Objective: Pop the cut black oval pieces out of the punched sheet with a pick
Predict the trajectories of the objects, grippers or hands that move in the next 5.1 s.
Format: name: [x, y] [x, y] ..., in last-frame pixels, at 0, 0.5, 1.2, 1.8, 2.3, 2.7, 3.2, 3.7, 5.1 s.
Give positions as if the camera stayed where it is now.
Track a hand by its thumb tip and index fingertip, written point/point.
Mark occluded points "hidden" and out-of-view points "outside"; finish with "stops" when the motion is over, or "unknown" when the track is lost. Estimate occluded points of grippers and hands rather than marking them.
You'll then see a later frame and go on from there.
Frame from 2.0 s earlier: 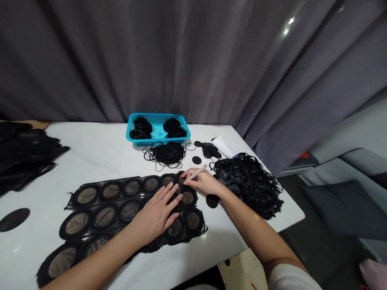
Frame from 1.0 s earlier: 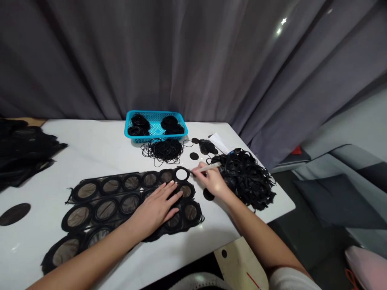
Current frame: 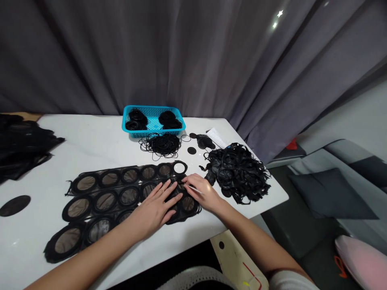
white pick tool: [193, 188] [198, 179] [195, 182] [204, 197] [204, 198] [198, 201] [189, 206] [186, 206] [179, 183]
left hand: [173, 209]/[183, 195] [174, 209]/[183, 195] [173, 209]/[183, 195] [179, 232]/[186, 214] [178, 234]/[187, 216] [177, 233]/[187, 216] [164, 248]/[172, 224] [164, 248]/[173, 226] [161, 220]/[167, 200]
right hand: [186, 184]/[185, 188] [184, 186]/[188, 189] [183, 188]/[183, 191] [195, 195]/[192, 197] [191, 207]/[196, 211] [193, 202]/[189, 204] [175, 211]/[173, 214] [171, 217]/[174, 221] [167, 192]/[168, 194]

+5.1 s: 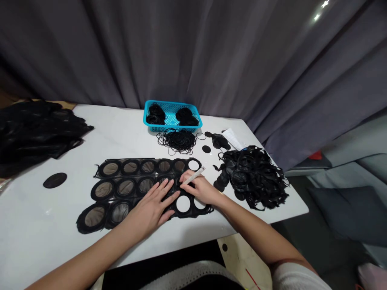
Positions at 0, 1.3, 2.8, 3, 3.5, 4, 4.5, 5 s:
white pick tool: [193, 177] [190, 159] hidden [192, 153] [174, 164] [173, 161] [181, 150] [175, 179]
left hand: [174, 210]/[180, 193] [173, 189]/[179, 174] [173, 189]/[178, 175] [173, 189]/[179, 175] [159, 195]/[163, 178] [158, 195]/[164, 179] [158, 195]/[163, 179] [155, 215]/[162, 196]
right hand: [181, 184]/[182, 186] [178, 166]/[178, 168] [177, 171]/[175, 173] [188, 155]/[186, 160] [164, 166]/[164, 170] [162, 169]/[164, 171] [174, 155]/[173, 160] [162, 186]/[161, 188]

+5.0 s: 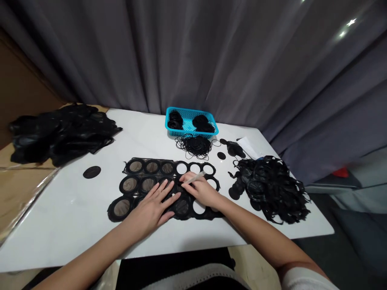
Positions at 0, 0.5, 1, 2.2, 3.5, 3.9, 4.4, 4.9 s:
white pick tool: [193, 179] [191, 179] [206, 159] [194, 205] [174, 204] [172, 193] [169, 182] [173, 180]
bunch of black oval cutouts: hidden hidden [192, 165] hidden hidden hidden [159, 184] hidden
left hand: [173, 211]/[180, 194] [173, 211]/[180, 194] [172, 209]/[180, 194] [174, 238]/[183, 218] [156, 242]/[163, 223] [156, 240]/[162, 222] [157, 218]/[160, 205] [157, 212]/[164, 197]
right hand: [181, 184]/[180, 186] [181, 187]/[185, 189] [197, 164]/[194, 168] [181, 215]/[182, 219] [161, 216]/[166, 220] [162, 218]/[160, 221] [165, 182]/[166, 187] [163, 189]/[167, 192]

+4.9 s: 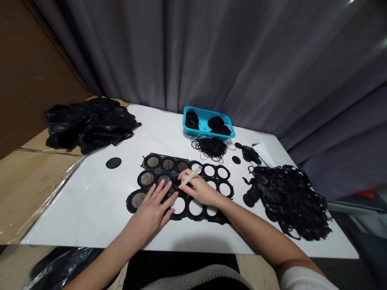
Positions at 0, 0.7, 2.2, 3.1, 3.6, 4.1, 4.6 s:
white pick tool: [190, 177] [190, 177] [190, 164] [175, 156] [174, 157] [169, 153] [163, 149]
left hand: [172, 206]/[179, 193] [172, 207]/[179, 193] [175, 188]/[181, 176] [161, 188]/[165, 172] [162, 188]/[165, 173] [160, 187]/[165, 173] [153, 185]/[151, 171]
right hand: [180, 186]/[183, 188] [179, 187]/[182, 190] [180, 170]/[180, 172] [165, 165]/[166, 168] [164, 166]/[166, 168] [167, 165]/[164, 167] [158, 150]/[158, 154]

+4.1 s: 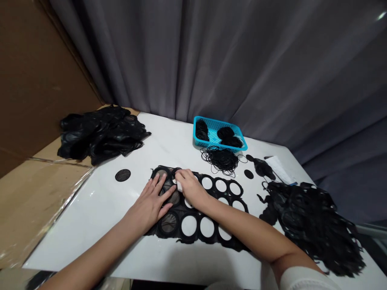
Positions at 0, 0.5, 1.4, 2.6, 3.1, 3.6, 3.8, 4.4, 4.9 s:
white pick tool: [181, 166] [175, 162] hidden [165, 190] [165, 190] [201, 154] [185, 196] [185, 193] [213, 163]
bunch of black oval cutouts: hidden [168, 165] hidden hidden hidden [183, 163] [170, 197] [170, 200] [193, 173]
left hand: [171, 202]/[176, 187] [164, 200]/[161, 184] [159, 203]/[160, 186] [153, 227]/[155, 208] [152, 227]/[154, 208] [152, 226]/[154, 208] [162, 226]/[165, 206] [167, 228]/[171, 210] [167, 231]/[171, 212]
right hand: [178, 177]/[175, 180] [170, 162]/[170, 166] [159, 179]/[156, 182] [154, 201]/[158, 205] [153, 202]/[156, 206] [183, 162]/[184, 167] [176, 193]/[175, 196] [172, 204]/[175, 209] [196, 168]/[195, 173]

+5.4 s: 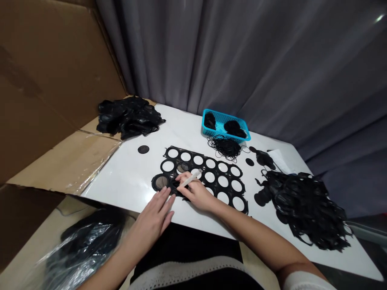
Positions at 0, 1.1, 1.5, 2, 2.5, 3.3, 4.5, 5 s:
white pick tool: [189, 180] [192, 174] [188, 180] [188, 180] [181, 179] [170, 179] [206, 149] [322, 185]
bunch of black oval cutouts: [175, 184] [177, 180] [175, 183] [175, 183] [176, 184] [158, 183] [185, 159] [291, 185]
left hand: [172, 212]/[176, 197] [171, 207]/[177, 197] [171, 207]/[176, 195] [171, 207]/[176, 196] [170, 207]/[176, 196] [158, 206]/[162, 192] [157, 202]/[161, 191] [179, 171]/[179, 167]
right hand: [178, 187]/[181, 192] [180, 180]/[181, 185] [177, 188]/[181, 192] [176, 189]/[180, 193] [177, 192]/[174, 192] [159, 185]/[162, 191] [191, 149]/[196, 156] [302, 181]/[299, 184]

